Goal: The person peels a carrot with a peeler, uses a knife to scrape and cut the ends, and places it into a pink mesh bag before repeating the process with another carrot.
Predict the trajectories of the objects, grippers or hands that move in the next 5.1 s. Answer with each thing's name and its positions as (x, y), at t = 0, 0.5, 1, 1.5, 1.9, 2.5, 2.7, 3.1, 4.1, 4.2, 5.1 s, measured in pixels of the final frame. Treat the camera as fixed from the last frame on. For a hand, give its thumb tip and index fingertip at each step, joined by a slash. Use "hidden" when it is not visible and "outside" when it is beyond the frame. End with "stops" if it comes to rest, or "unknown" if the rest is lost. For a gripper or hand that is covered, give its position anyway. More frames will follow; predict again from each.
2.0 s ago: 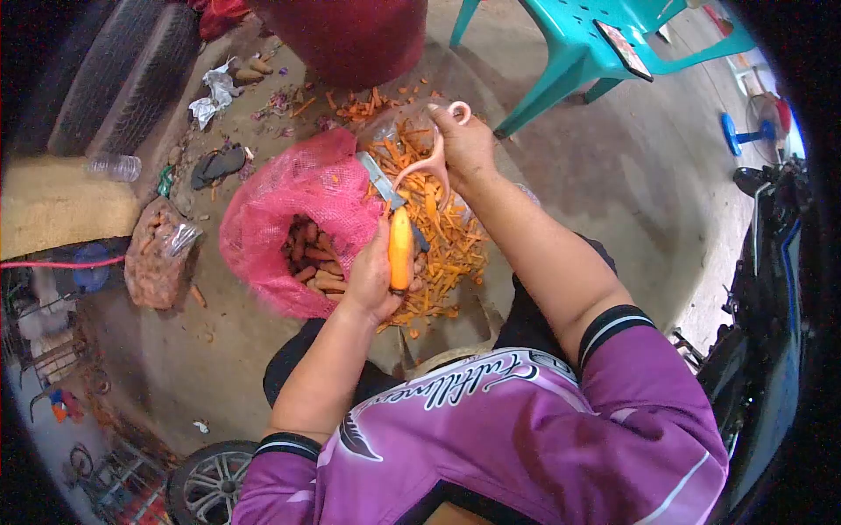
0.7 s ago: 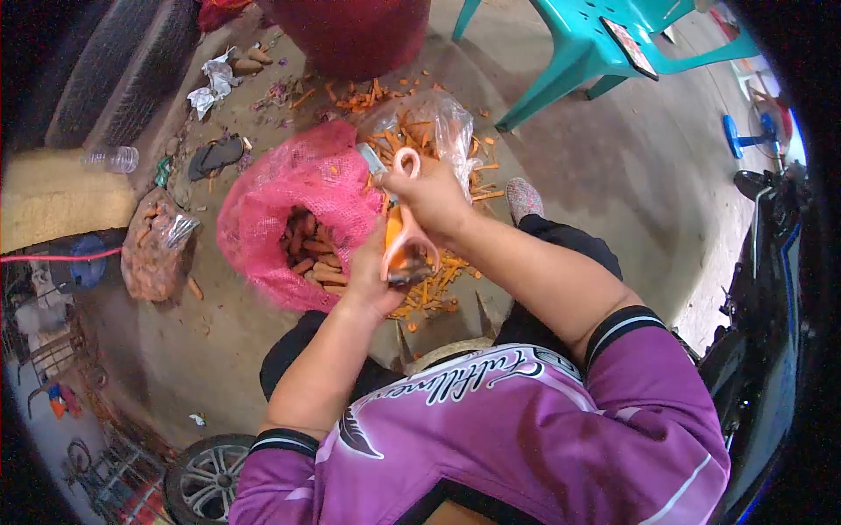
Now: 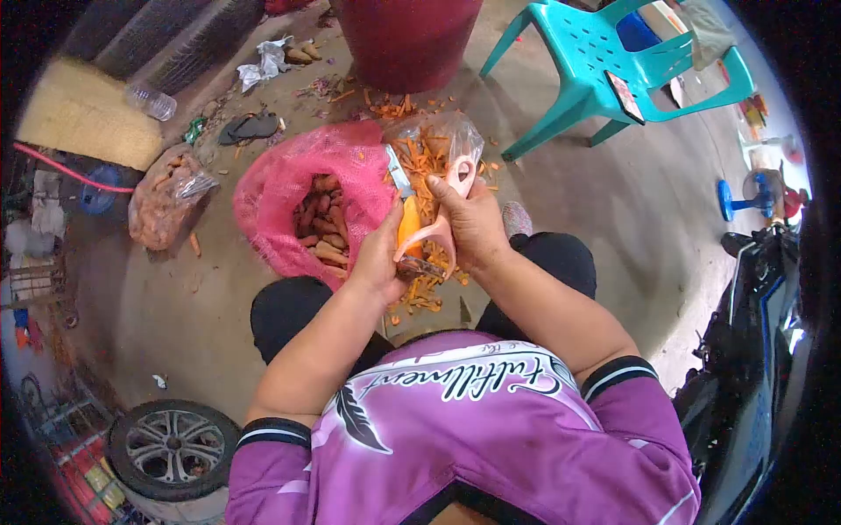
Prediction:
pink Y-shaped peeler: (442, 223) (433, 258) (437, 221) (418, 225) (427, 225) (415, 230) (445, 186) (441, 199) (451, 190) (434, 209) (449, 188)
short thick carrot: (410, 232) (414, 286) (416, 279) (402, 259) (394, 250) (397, 250) (408, 259) (408, 267) (405, 253) stops
left hand: (395, 203)/(427, 201) (399, 259)/(428, 256) (396, 240)/(421, 243) (388, 231)/(414, 234) (382, 226)/(409, 227) (385, 227)/(409, 228) (393, 235)/(416, 240) (399, 234)/(420, 244) (418, 258)/(411, 245) stops
right hand: (438, 173)/(443, 172) (429, 225)/(432, 225) (429, 186)/(433, 182) (407, 188)/(412, 188) (415, 186)/(420, 186) (399, 193)/(406, 190) (438, 159)/(441, 161) (433, 167)/(437, 168) (447, 157)/(450, 158) (434, 167)/(439, 166) (441, 153)/(444, 158)

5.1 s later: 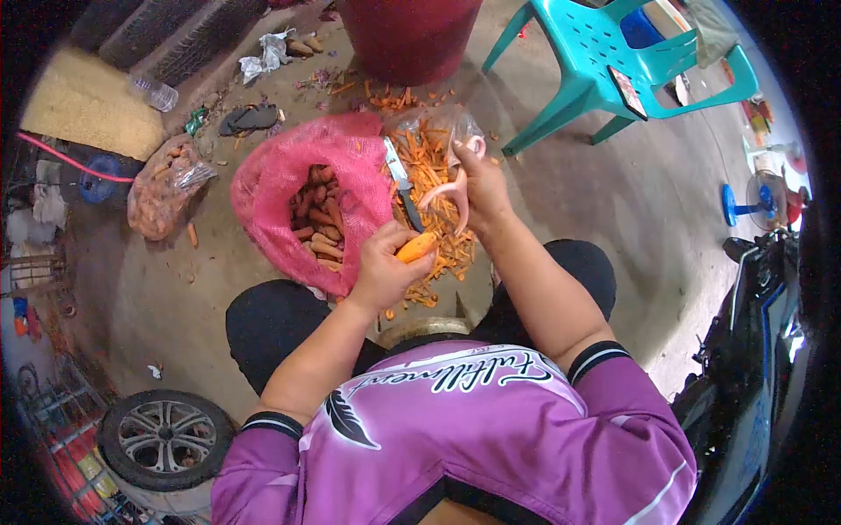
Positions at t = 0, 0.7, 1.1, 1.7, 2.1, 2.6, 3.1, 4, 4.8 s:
pink Y-shaped peeler: (460, 184) (448, 183) (425, 171) stops
large black-handled knife: (402, 184) (402, 184) (400, 179) (385, 145) (378, 192) (383, 210) (399, 207) (371, 211) (399, 207)
short thick carrot: (414, 249) (384, 248) (358, 244) (368, 226) (374, 232) (369, 229) (388, 239) (362, 242) (372, 227)
left hand: (429, 256)/(423, 244) (389, 232)/(395, 231) (362, 234)/(368, 232) (379, 231)/(364, 229) (384, 239)/(367, 235) (382, 235)/(367, 229) (404, 242)/(388, 234) (359, 216)/(368, 215) (383, 243)/(373, 217)
right hand: (454, 146)/(456, 152) (453, 166)/(453, 176) (412, 209)/(420, 197) (407, 184)/(419, 174) (421, 259)/(432, 238) (427, 261)/(434, 242) (427, 245)/(437, 234) (366, 258)/(389, 226) (390, 220)/(397, 231)

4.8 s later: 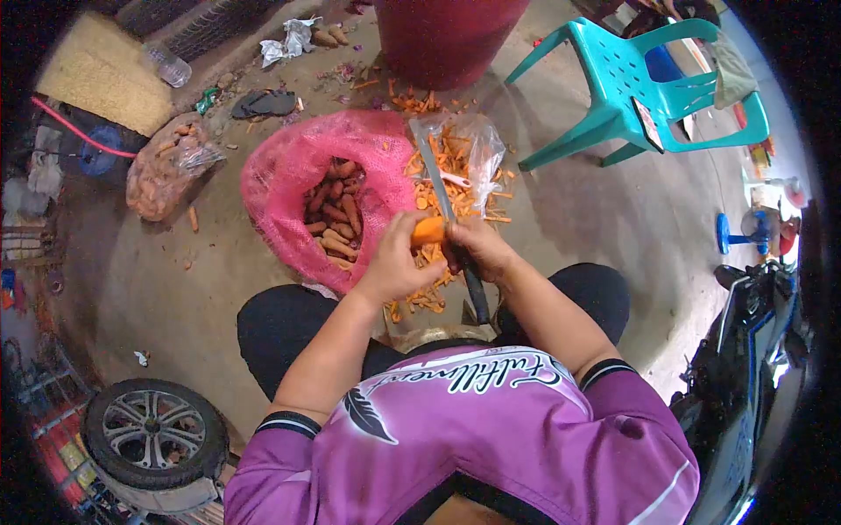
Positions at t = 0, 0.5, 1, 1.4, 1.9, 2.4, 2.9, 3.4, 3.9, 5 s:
pink Y-shaped peeler: (449, 177) (449, 177) (449, 177) (449, 177) (449, 177) (449, 177) (449, 177) (441, 181) (476, 167) (470, 167)
large black-handled knife: (447, 214) (441, 207) (421, 236) (416, 222) (462, 226) (450, 231) (432, 185) (423, 182) stops
short thick carrot: (424, 232) (415, 247) (426, 261) (414, 247) outside hidden hidden hidden hidden hidden
long tapered carrot: hidden hidden hidden hidden hidden hidden hidden hidden (357, 176) (453, 179)
left hand: (434, 249)/(426, 222) (431, 257)/(418, 239) (434, 275)/(428, 252) (435, 266)/(432, 251) (452, 3)/(458, 6) (325, 167)/(325, 168) (348, 221)/(347, 222) (355, 207)/(341, 203) (352, 174)/(342, 173) (444, 167)/(467, 172)
right hand: (444, 227)/(443, 238) (428, 272)/(443, 206) (429, 278)/(444, 234) (425, 245)/(432, 243) (456, 215)/(454, 241) (449, 215)/(444, 232) (441, 195)/(449, 200) (452, 188)/(456, 183) (470, 164)/(475, 165) (466, 136)/(470, 135)

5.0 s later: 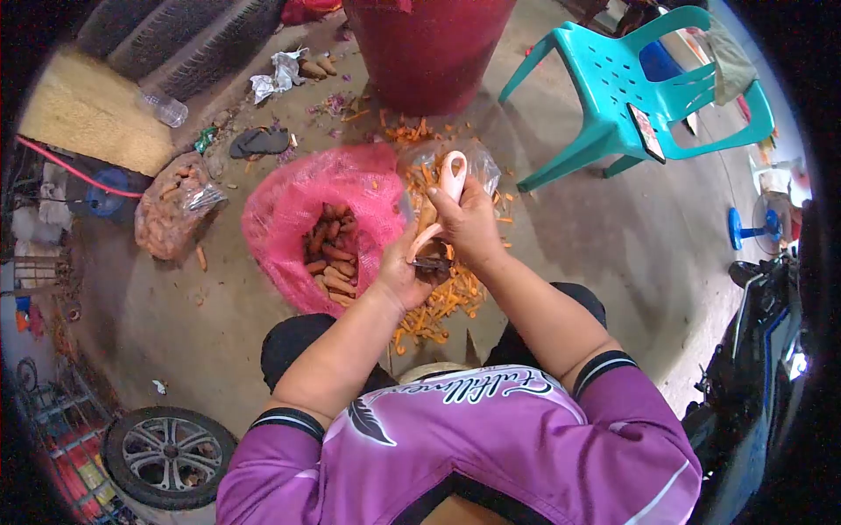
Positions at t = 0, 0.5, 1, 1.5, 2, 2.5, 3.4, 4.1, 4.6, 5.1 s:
pink Y-shaped peeler: (440, 220) (495, 176) (465, 204) (472, 200) (448, 230) (459, 213) (482, 190) (445, 231) (464, 213) (493, 184)
long tapered carrot: (426, 232) (432, 243) (438, 252) (440, 253) (435, 256) (436, 255) (452, 258) (432, 248) (432, 247) (446, 253)
left hand: (415, 221)/(440, 224) (419, 229)/(446, 247) (426, 228)/(453, 238) (427, 230)/(450, 245) (424, 227)/(450, 240) (423, 225)/(449, 232) (435, 235)/(462, 251) (420, 231)/(442, 239) (421, 234)/(442, 240) (435, 240)/(451, 247)
right hand: (432, 190)/(439, 185) (500, 151)/(501, 159) (466, 174)/(472, 177) (469, 173)/(473, 174) (440, 200)/(448, 196) (454, 185)/(458, 186) (481, 167)/(487, 169) (438, 202)/(444, 200) (463, 184)/(464, 186) (494, 162)/(495, 166)

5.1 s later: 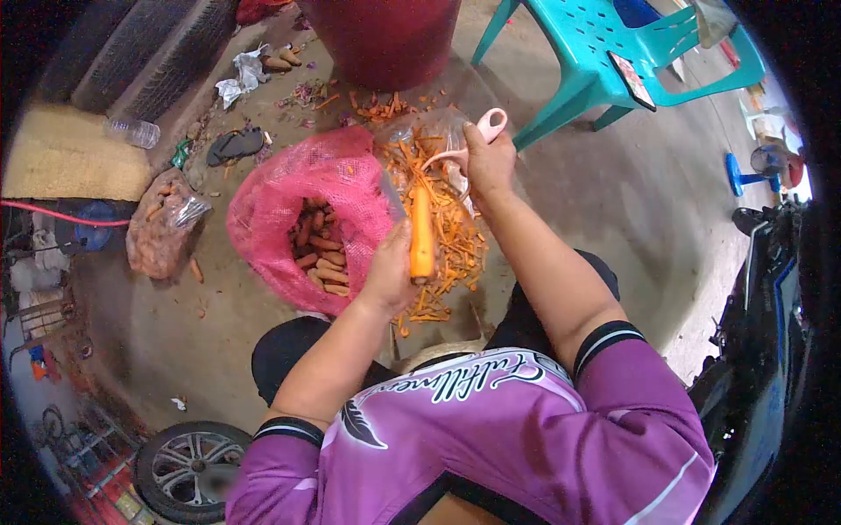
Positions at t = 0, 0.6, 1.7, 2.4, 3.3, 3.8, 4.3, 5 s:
pink Y-shaped peeler: (465, 152) (418, 218) (415, 225) (419, 220) (436, 189) (421, 216) (417, 223) (424, 210)
long tapered carrot: (422, 235) (408, 233) (403, 241) (399, 232) (420, 254) (407, 235) (401, 235) (411, 241)
left hand: (408, 223)/(427, 228) (392, 214)/(420, 209) (395, 219)/(418, 218) (385, 212)/(410, 222) (403, 222)/(430, 230) (393, 219)/(416, 227) (388, 215)/(413, 216) (401, 214)/(424, 222)
right hand: (462, 128)/(465, 133) (402, 192)/(407, 186) (401, 190)/(409, 192) (407, 185)/(409, 181) (426, 160)/(433, 159) (408, 182)/(413, 177) (404, 183)/(407, 180) (414, 175)/(418, 175)

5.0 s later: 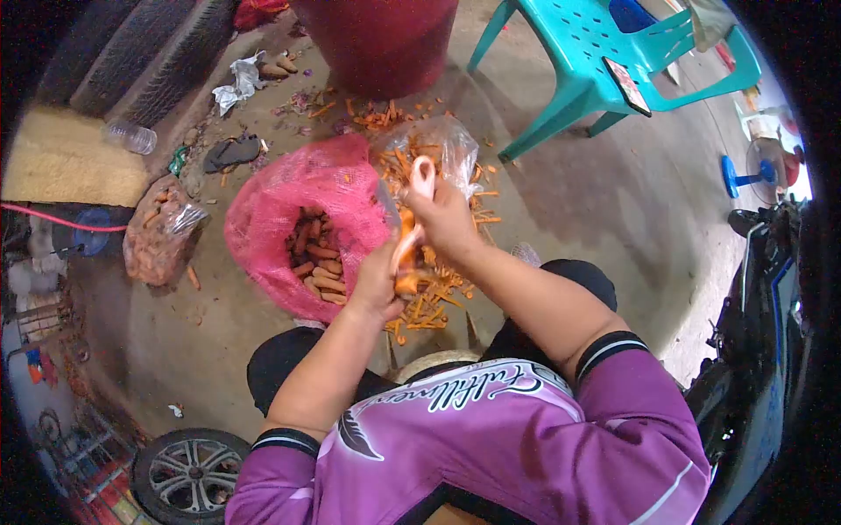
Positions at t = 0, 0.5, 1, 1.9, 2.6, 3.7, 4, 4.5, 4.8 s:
pink Y-shaped peeler: (419, 222) (442, 178) (434, 191) (424, 186) stops
large black-handled knife: (390, 213) (390, 213) (390, 213) (357, 202) (368, 234) (335, 231) (344, 235) (394, 205) (380, 214)
long tapered carrot: (406, 253) (412, 260) (348, 263) (329, 254) (391, 280) (372, 244) (378, 249) (385, 218) (395, 239)
left hand: (396, 227)/(419, 234) (408, 234)/(422, 242) (345, 246)/(352, 250) (331, 243)/(339, 230) (404, 266)/(423, 260) (361, 206)/(381, 203) (364, 211)/(382, 208) (393, 218)/(365, 191) (405, 248)/(394, 232)
right hand: (408, 187)/(413, 187) (440, 148)/(443, 152) (434, 178)/(439, 184) (402, 215)/(413, 218) (423, 276)/(418, 227) (386, 267)/(413, 230) (385, 268)/(413, 237) (408, 212)/(412, 226) (401, 252)/(417, 234)

